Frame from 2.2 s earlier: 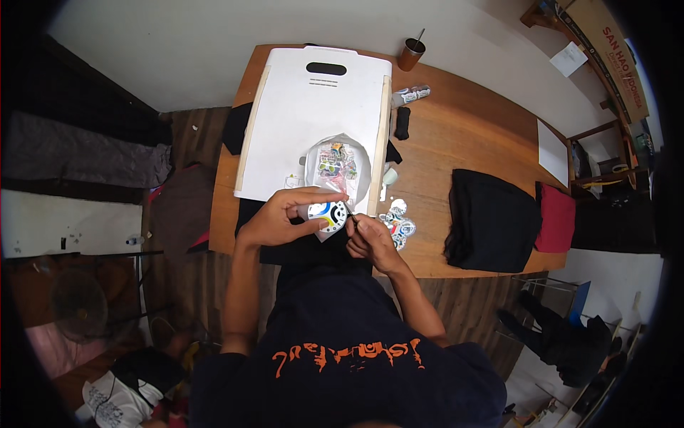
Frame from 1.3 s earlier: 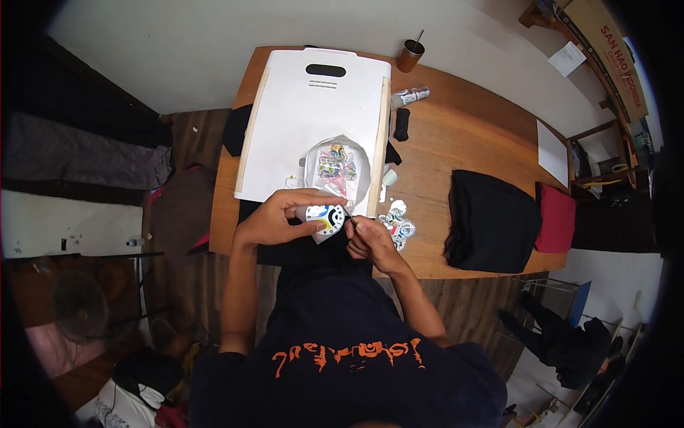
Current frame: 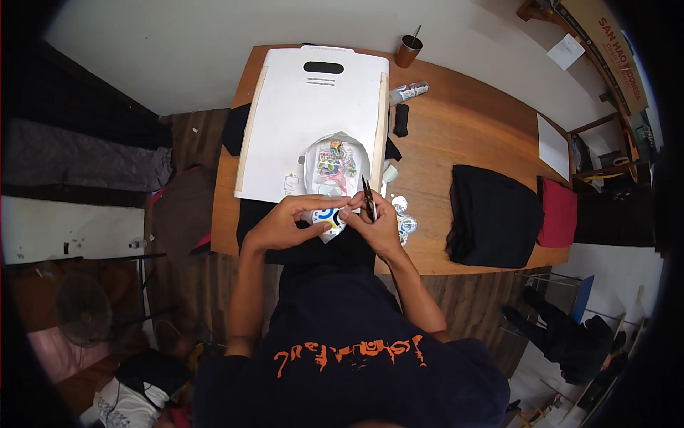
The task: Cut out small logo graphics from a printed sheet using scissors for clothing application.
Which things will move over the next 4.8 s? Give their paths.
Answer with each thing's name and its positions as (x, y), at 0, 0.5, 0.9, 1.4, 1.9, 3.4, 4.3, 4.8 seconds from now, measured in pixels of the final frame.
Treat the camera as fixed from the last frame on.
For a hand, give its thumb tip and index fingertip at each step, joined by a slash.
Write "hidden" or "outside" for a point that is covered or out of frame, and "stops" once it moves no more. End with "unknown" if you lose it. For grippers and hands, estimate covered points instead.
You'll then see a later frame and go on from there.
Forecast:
round colorful logo on transfer film: (329, 219) (329, 221) (333, 213) (330, 209) (325, 206) (318, 195) (326, 199) (326, 198)
small black scissors: (370, 200) (365, 206) (370, 206) (368, 204) (368, 203) (342, 210) (350, 209) (350, 207)
left hand: (323, 224)/(342, 199) (321, 222)/(335, 203) (325, 216)/(333, 193) (325, 213)/(329, 199) (324, 210)/(327, 189) (316, 200)/(309, 171) (325, 204)/(320, 174) (324, 203)/(320, 175)
right hand: (338, 212)/(345, 202) (338, 216)/(339, 204) (341, 211)/(345, 207) (337, 206)/(343, 205) (341, 206)/(341, 199) (348, 213)/(329, 222) (354, 211)/(338, 224) (355, 212)/(340, 225)

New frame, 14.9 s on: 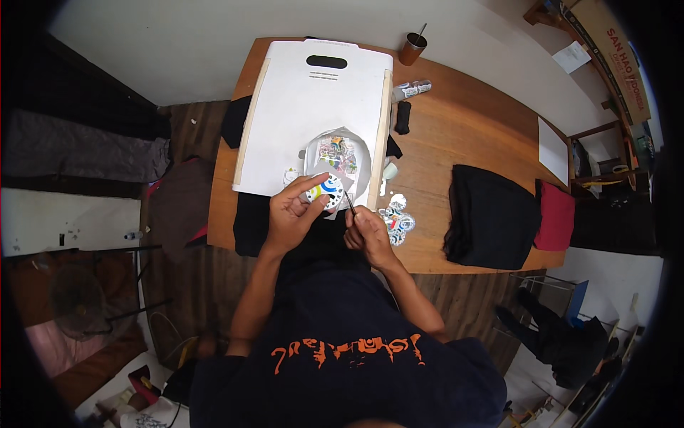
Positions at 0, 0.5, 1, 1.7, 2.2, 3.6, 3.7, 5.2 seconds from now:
round colorful logo on transfer film: (325, 193) (329, 195) (330, 196) (329, 198) (331, 199) (330, 201) stops
left hand: (322, 195)/(324, 171) (324, 200)/(327, 176) (326, 200)/(331, 176) (326, 201)/(332, 176) (328, 202)/(333, 170) (325, 207)/(332, 176) (324, 207)/(332, 176) (321, 212)/(332, 181)

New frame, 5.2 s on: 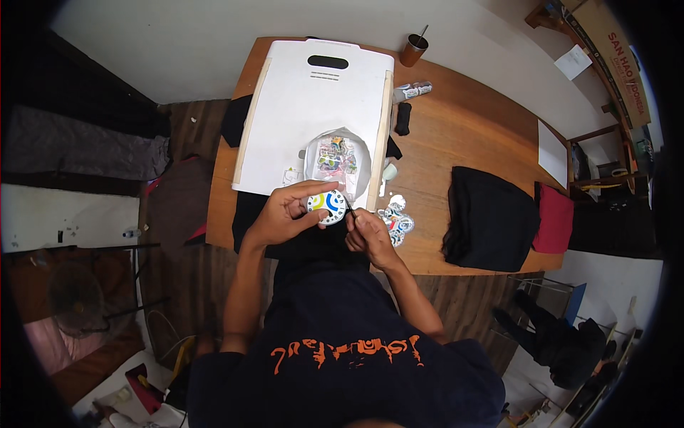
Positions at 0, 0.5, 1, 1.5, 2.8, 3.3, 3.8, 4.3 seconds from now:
small black scissors: hidden (351, 210) (349, 210) hidden (346, 214) (347, 214) (370, 215) (364, 217)
left hand: (321, 212)/(332, 181) (320, 211)/(332, 182) (320, 213)/(333, 183) (319, 216)/(333, 186) (315, 220)/(334, 196) stops

